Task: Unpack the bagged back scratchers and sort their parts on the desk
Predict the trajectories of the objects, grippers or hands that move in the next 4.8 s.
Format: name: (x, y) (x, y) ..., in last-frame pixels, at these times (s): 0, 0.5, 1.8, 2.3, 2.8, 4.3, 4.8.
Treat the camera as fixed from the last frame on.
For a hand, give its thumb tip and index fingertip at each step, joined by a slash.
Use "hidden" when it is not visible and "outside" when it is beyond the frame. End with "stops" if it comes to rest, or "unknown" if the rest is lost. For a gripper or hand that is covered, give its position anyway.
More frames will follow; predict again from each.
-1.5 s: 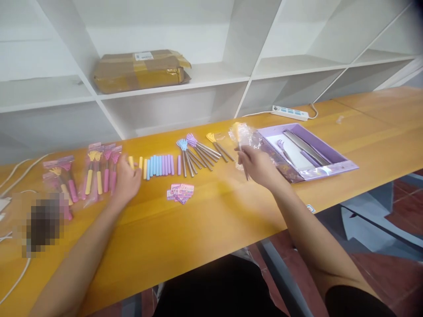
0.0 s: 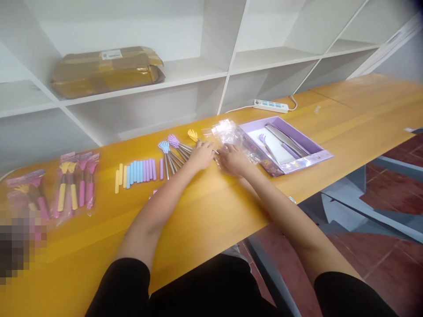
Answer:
bunch of empty clear plastic bags: (231, 145) (231, 146) (237, 145) (264, 165) (226, 223) (191, 246) (199, 265)
left hand: (212, 151)/(213, 148) (214, 151)/(213, 152) (232, 158)/(236, 153) (248, 162)/(242, 160) unknown
right hand: (221, 160)/(218, 153) (235, 148)/(236, 144) (233, 153)/(240, 150) (249, 166)/(251, 164) (215, 204)/(225, 180) (217, 211)/(217, 188) (217, 231)/(202, 209)

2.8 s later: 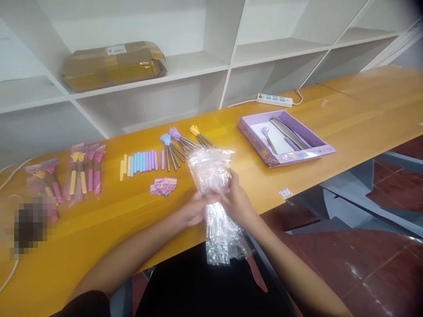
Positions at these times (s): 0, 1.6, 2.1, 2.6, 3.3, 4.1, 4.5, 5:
bunch of empty clear plastic bags: (217, 203) (187, 221) (192, 234) (200, 241) (195, 236) (195, 240) (196, 243) (199, 247)
right hand: (211, 190)/(222, 169) (211, 194)/(212, 175) (209, 210)/(198, 194) (213, 226)/(192, 200) (200, 205)/(189, 189) (217, 176)/(202, 165) (226, 202)/(218, 188) (212, 202)/(216, 210)

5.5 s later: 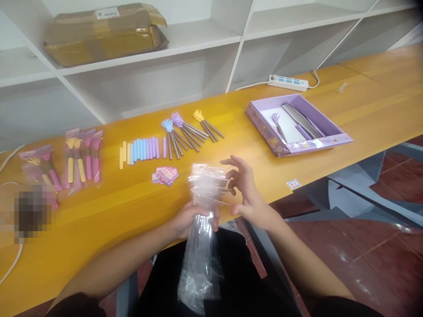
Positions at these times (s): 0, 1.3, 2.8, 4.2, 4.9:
bunch of empty clear plastic bags: (203, 236) (200, 231) (198, 230) (196, 226) (195, 227)
left hand: (211, 213)/(218, 214) (191, 190)/(218, 218) (190, 182)/(217, 209) (190, 184)/(214, 211) (199, 196)/(216, 218)
right hand: (229, 210)/(228, 158) (212, 185)/(212, 183) (204, 182)/(209, 181) (212, 190)/(214, 192) (214, 192)/(218, 193)

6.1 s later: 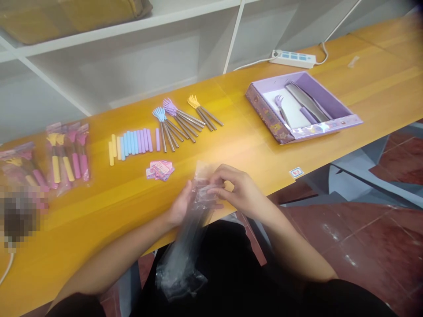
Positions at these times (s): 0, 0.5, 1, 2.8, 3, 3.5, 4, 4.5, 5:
bunch of empty clear plastic bags: (189, 231) (189, 230) (194, 229) (202, 228) (206, 227) (201, 228) (202, 191) (200, 169) (195, 161)
left hand: (193, 177)/(213, 183) (192, 177)/(204, 172) (192, 181)/(202, 176) (196, 191)/(194, 173) (205, 198)/(204, 176) (207, 197)/(206, 189) (213, 197)/(212, 190) (211, 196)/(211, 185) (205, 198)/(206, 184)
right hand: (209, 188)/(212, 189) (208, 178)/(206, 179) (209, 177)/(209, 178) (208, 196)/(218, 151) (190, 196)/(198, 159) (194, 164)/(211, 175) (185, 119)/(208, 139) (179, 102)/(196, 116) (189, 149)/(188, 148)

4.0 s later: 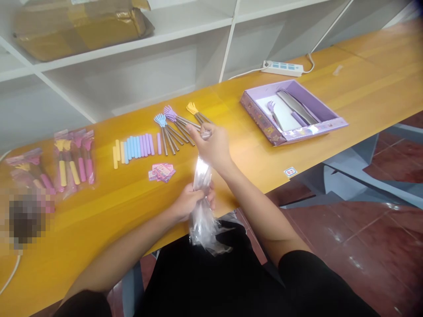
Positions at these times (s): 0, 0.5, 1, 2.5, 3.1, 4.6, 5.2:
bunch of empty clear plastic bags: (203, 189) (200, 169) (195, 162) (209, 158) (206, 164) (237, 117) (232, 117)
left hand: (213, 195)/(212, 189) (211, 193)/(211, 184) (206, 196)/(206, 184) (210, 193)/(215, 193) (205, 200)/(215, 184) (212, 198)/(224, 202) (213, 202)/(224, 204)
right hand: (186, 123)/(207, 141) (180, 109)/(196, 121) (190, 150)/(188, 150) (207, 119)/(205, 124) (197, 156)/(195, 153) (224, 119)/(237, 102) (213, 107)/(227, 97)

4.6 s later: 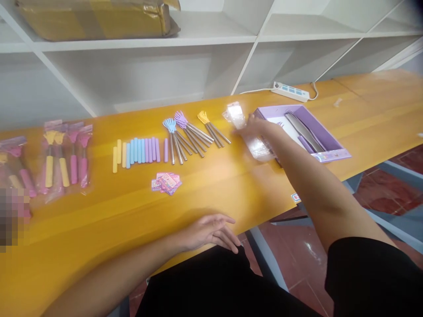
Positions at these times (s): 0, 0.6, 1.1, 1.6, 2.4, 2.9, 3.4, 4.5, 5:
bagged yellow back scratcher: (50, 160) (50, 160) (50, 160) (50, 160) hidden hidden (147, 140) (165, 223) (164, 225)
pink label card: (53, 126) (53, 126) (53, 126) (53, 126) hidden hidden (174, 102) (182, 174) (185, 178)
left hand: (224, 220)/(234, 224) (225, 226)/(234, 227) (227, 229)/(233, 228) (227, 230)/(233, 228) (69, 144)/(61, 143) unknown
right hand: (233, 132)/(248, 117) (224, 118)/(239, 110) (236, 137)/(246, 126) (236, 135)/(249, 116) (211, 155)/(206, 159) (210, 153)/(205, 156) (200, 156)/(195, 148) (187, 178)/(185, 172) (195, 169)/(195, 170)

